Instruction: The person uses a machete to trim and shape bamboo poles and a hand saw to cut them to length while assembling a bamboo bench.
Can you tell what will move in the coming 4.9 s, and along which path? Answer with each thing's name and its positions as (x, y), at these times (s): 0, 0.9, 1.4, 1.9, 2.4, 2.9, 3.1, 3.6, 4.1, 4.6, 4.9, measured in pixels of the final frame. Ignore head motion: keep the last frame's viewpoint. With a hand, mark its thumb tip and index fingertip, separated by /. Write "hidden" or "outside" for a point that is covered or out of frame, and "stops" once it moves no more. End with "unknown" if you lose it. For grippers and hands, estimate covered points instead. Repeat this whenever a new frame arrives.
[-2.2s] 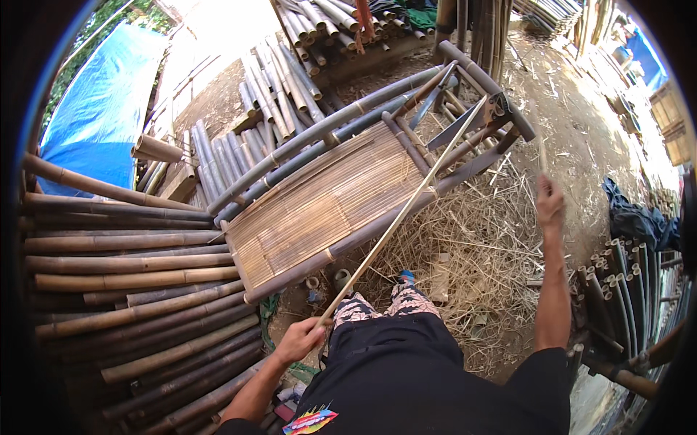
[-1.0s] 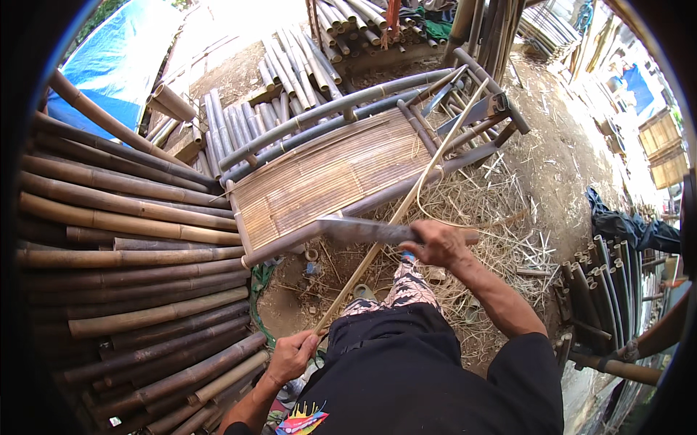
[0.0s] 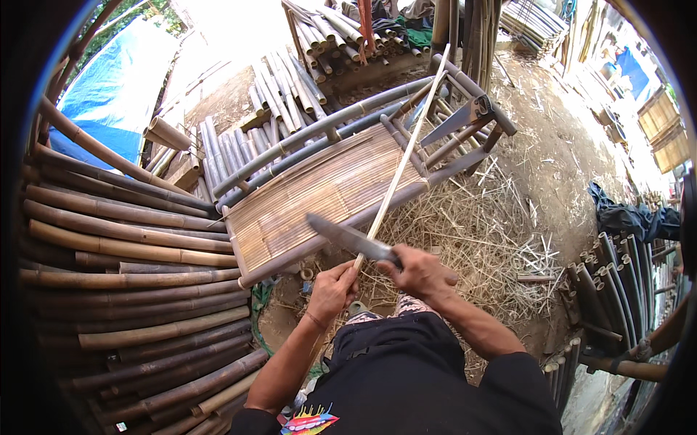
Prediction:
machete with wooden handle: (372, 249) (439, 184) (418, 197) (535, 144) (497, 145) (404, 243) (410, 214) (459, 159) (414, 215) (413, 223) (379, 227)
long thin bamboo strip: (374, 231) (417, 221) (415, 214) (443, 233) (429, 247) (394, 234) (393, 240) (408, 249) (376, 236) (390, 229) (380, 211)
left hand: (353, 272)/(363, 273) (368, 305)/(388, 304) (402, 262)/(410, 256) (344, 376)/(354, 368) (360, 332)/(379, 335) (392, 262)/(392, 250) (391, 271)/(391, 258) (370, 348)/(373, 334) (374, 269)/(376, 261) (380, 262)/(381, 254) (362, 251)/(364, 246)
right hand: (387, 260)/(403, 252) (452, 202)/(462, 199) (439, 200)/(446, 197) (531, 131)/(524, 144) (481, 147)/(473, 152) (423, 248)/(433, 239) (421, 240)/(430, 240) (471, 177)/(474, 187) (432, 227)/(442, 225) (422, 235)/(437, 228) (398, 228)/(414, 226)

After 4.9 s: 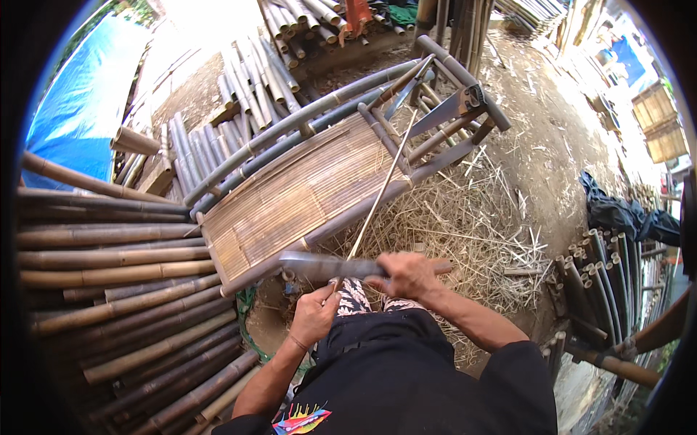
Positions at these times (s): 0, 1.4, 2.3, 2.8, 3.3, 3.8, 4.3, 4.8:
machete with wooden handle: (354, 268) (404, 115) (352, 97) (364, 113) (363, 137) (368, 133) (376, 147) (412, 207)
long thin bamboo strip: (354, 250) (247, 150) (258, 152) (295, 140) (301, 150) (297, 151) (284, 155) (272, 165)
left hand: (335, 299)/(338, 290) (206, 171)/(217, 163) (236, 178)/(244, 183) (301, 139)/(296, 151) (306, 144)/(299, 152) (310, 156)/(300, 148) (305, 157)/(299, 152) (289, 176)/(287, 177)
right hand: (374, 271)/(392, 263) (400, 98)/(398, 109) (344, 91)/(350, 97) (355, 119)/(370, 113) (361, 145)/(365, 136) (368, 140)/(371, 132) (377, 155)/(378, 147) (399, 210)/(411, 212)

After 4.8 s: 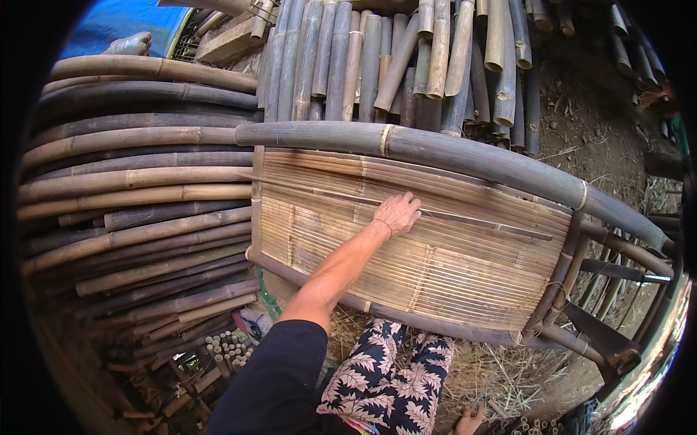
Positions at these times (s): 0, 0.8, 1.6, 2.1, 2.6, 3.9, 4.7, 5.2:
machete with wooden handle: (477, 407) outside outside outside outside outside (416, 426) (425, 407)
long tapered bamboo strip: (397, 207) (455, 378) outside outside outside outside outside outside
left hand: (420, 215)/(417, 210) outside outside outside outside unknown
right hand: (467, 401)/(475, 399) outside outside outside outside outside (408, 433)/(411, 430) (414, 415)/(412, 414)

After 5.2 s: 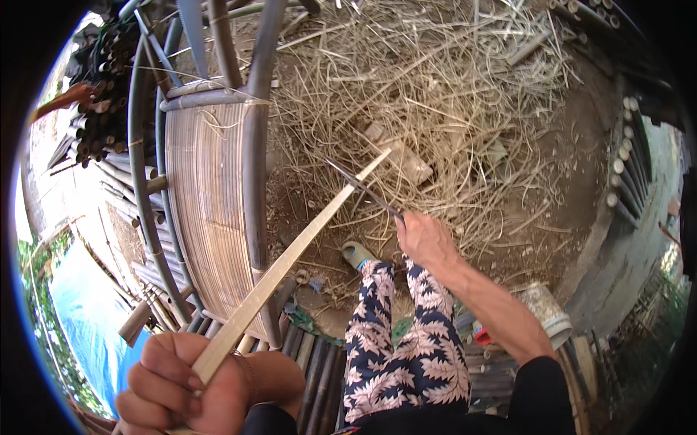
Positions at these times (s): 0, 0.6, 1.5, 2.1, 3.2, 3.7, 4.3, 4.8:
machete with wooden handle: (381, 203) (412, 213) (193, 412) (189, 410) (36, 169) (219, 420) (140, 336) hidden
long tapered bamboo strip: (261, 291) (228, 354) (225, 418) (231, 432) (269, 383) outside outside (297, 410)
left hand: outside/(168, 433) (133, 426)/(135, 414) outside/(257, 427) outside outside outside outside outside
right hand: (399, 223)/(410, 224) (402, 213)/(395, 220) outside/(221, 414) (215, 430)/(233, 416) (40, 218)/(81, 139) outside/(259, 420) (155, 374)/(176, 320) unknown

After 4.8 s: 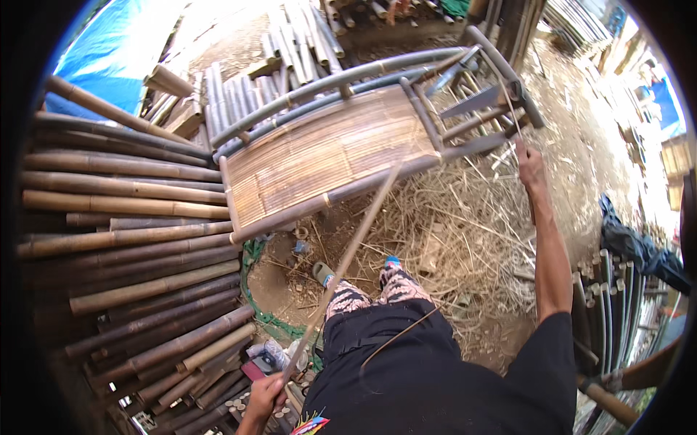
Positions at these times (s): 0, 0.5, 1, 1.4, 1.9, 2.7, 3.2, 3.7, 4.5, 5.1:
machete with wooden handle: (517, 133) (383, 183) (439, 151) (475, 141) (525, 156) (407, 181) (489, 139) (491, 162) (439, 170) (371, 225)
long tapered bamboo strip: (340, 272) (365, 238) (381, 246) (387, 255) (394, 246) (382, 234) (410, 239) (295, 178) (385, 207) (367, 226)
left hand: (281, 378)/(293, 374) (338, 275)/(355, 261) (318, 334)/(338, 324) (283, 377)/(304, 369) (284, 363)/(306, 357) (358, 283)/(367, 273) (305, 363)/(314, 353) (269, 294)/(266, 284) (336, 266)/(335, 257) (357, 257)/(363, 254)
right hand: (512, 141)/(513, 157) (385, 211)/(403, 215) (436, 175)/(449, 180) (476, 159)/(487, 169) (511, 148)/(515, 165) (414, 202)/(427, 205) (493, 154)/(498, 170) (486, 158)/(479, 174) (426, 165)/(425, 174) (378, 236)/(400, 233)

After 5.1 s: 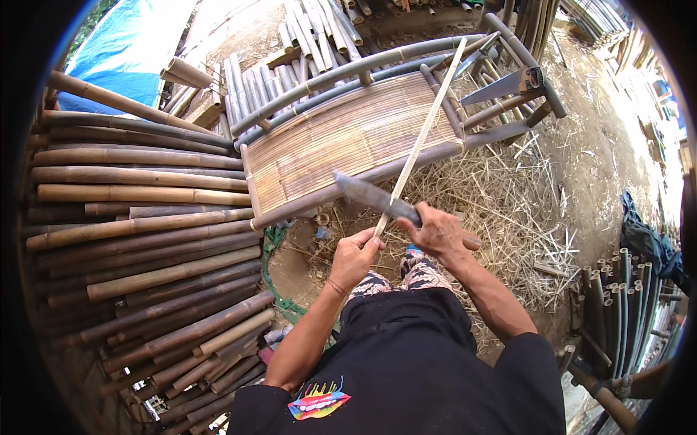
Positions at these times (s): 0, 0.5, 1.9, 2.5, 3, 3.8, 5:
machete with wooden handle: (394, 208) (467, 127) (419, 168) (450, 147) (404, 190) (424, 147) (450, 121)
long tapered bamboo strip: (390, 209) (406, 218) (388, 221) (402, 215) (372, 207) (380, 215) (381, 221)
left hand: (379, 240)/(385, 238) (358, 297)/(366, 291) (378, 250)/(386, 247) (359, 289)/(362, 280) (356, 241)/(367, 233) (341, 303)/(356, 296) (343, 291)/(351, 277)
right hand: (401, 219)/(424, 217) (469, 153)/(480, 171) (428, 185)/(441, 193) (454, 167)/(471, 179) (418, 207)/(432, 212) (435, 168)/(450, 176) (460, 135)/(466, 152)

